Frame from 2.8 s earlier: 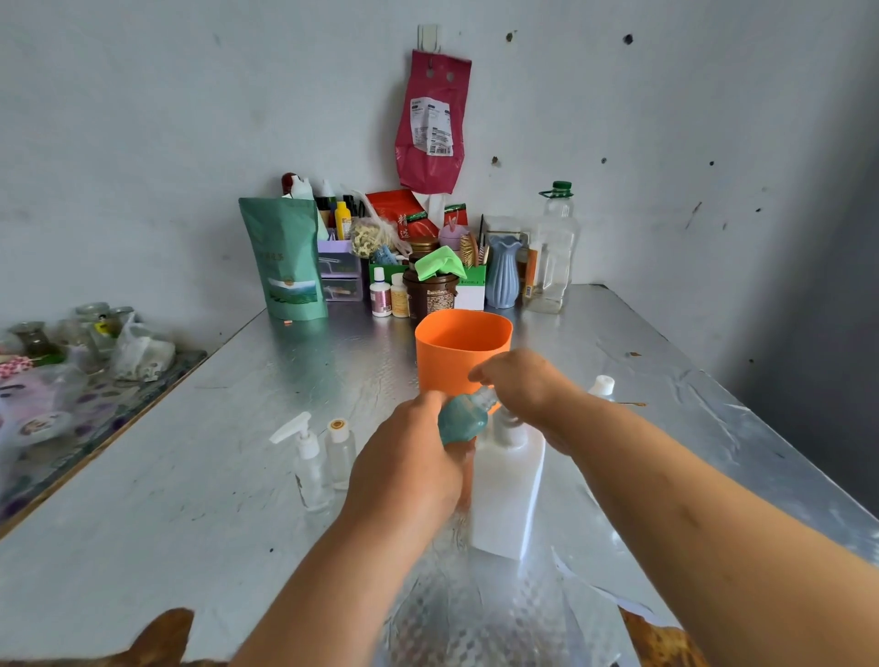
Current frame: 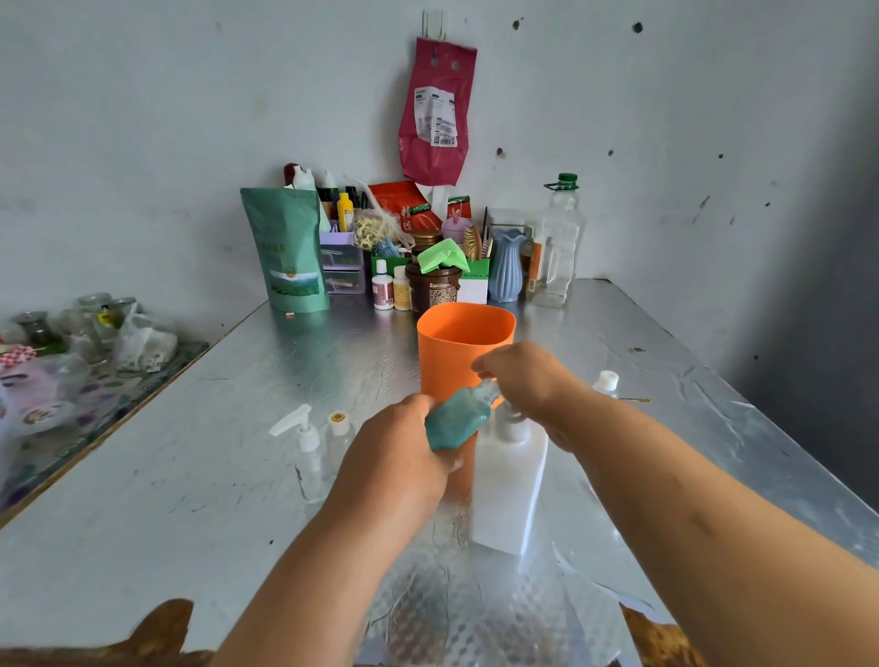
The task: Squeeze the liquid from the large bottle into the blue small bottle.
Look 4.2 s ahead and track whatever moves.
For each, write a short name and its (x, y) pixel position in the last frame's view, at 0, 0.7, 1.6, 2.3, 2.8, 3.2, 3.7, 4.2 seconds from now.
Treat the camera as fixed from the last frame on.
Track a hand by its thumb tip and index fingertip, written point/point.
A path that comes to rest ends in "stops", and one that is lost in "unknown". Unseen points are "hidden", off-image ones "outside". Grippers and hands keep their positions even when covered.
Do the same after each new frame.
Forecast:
left hand: (460, 442)/(449, 409) (468, 440)/(452, 415) (468, 439)/(455, 415) (467, 448)/(457, 424) (468, 440)/(457, 414) (470, 449)/(456, 429) (465, 438)/(455, 417) (467, 450)/(457, 427)
right hand: (499, 369)/(490, 375) (490, 361)/(484, 374) (491, 361)/(485, 371) (485, 339)/(472, 376) (481, 333)/(479, 365) (483, 342)/(476, 385) (479, 325)/(476, 367) (485, 341)/(471, 376)

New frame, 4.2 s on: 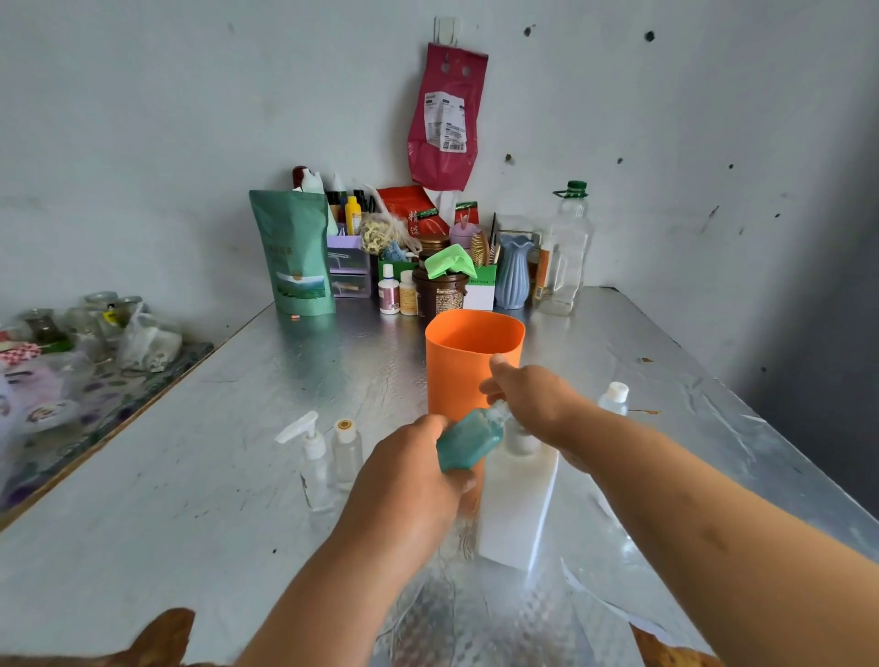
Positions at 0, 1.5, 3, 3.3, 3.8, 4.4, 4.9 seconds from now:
right hand: (496, 350)/(480, 386) (505, 338)/(488, 394) (506, 358)/(491, 391) (518, 350)/(504, 375) (518, 365)/(501, 379) (520, 356)/(507, 372) (516, 372)/(501, 385)

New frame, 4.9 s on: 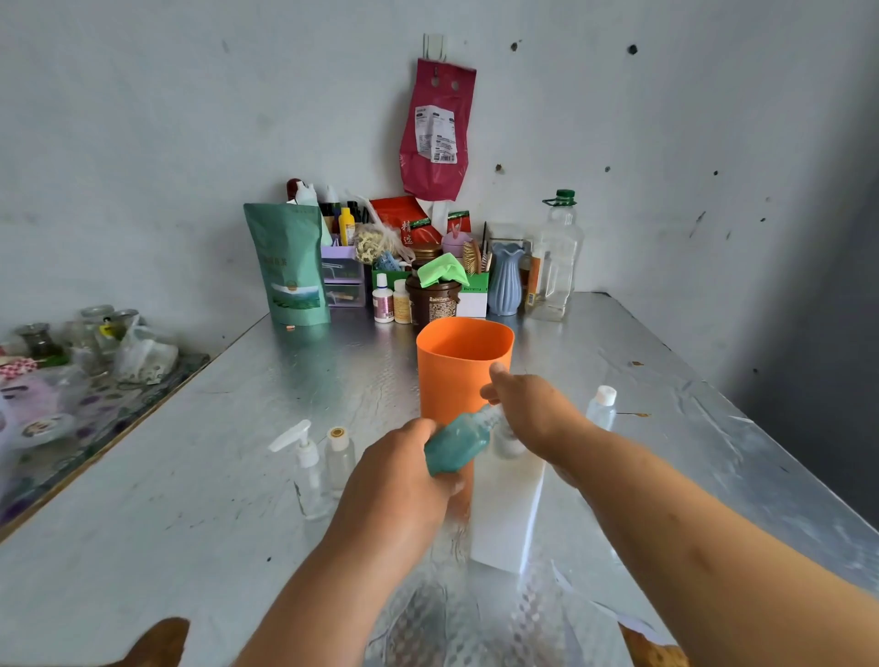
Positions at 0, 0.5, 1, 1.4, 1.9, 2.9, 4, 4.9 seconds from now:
right hand: (503, 378)/(490, 391) (491, 350)/(485, 388) (503, 379)/(488, 394) (497, 349)/(486, 387) (500, 372)/(485, 392) (501, 377)/(486, 392) (499, 372)/(477, 399) (490, 369)/(466, 396)

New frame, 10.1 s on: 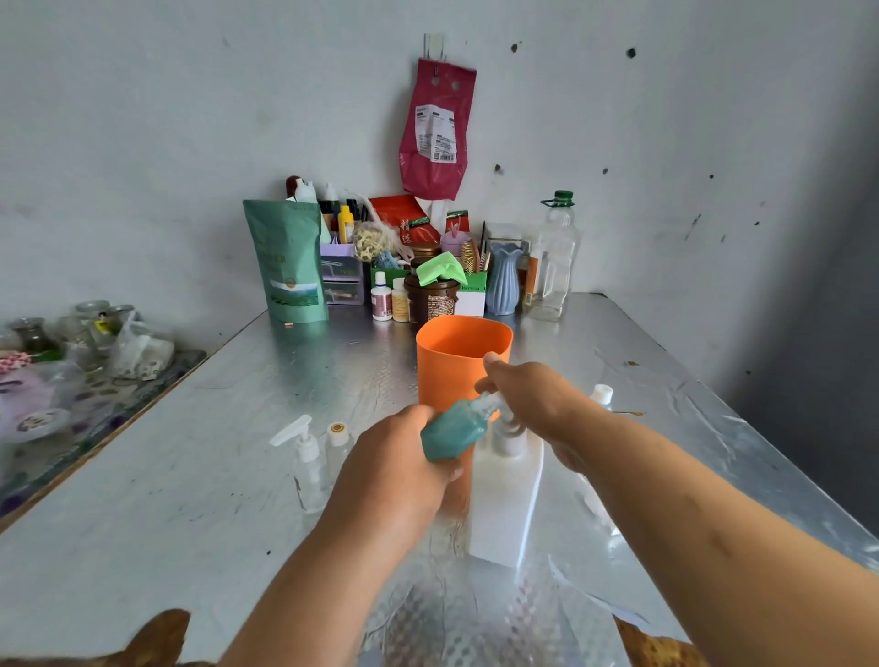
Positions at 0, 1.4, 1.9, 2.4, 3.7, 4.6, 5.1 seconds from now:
right hand: (488, 353)/(472, 391) (489, 356)/(470, 384) (488, 359)/(467, 387) (489, 360)/(467, 387) (481, 354)/(463, 381) (520, 369)/(495, 395) (495, 440)/(500, 423)

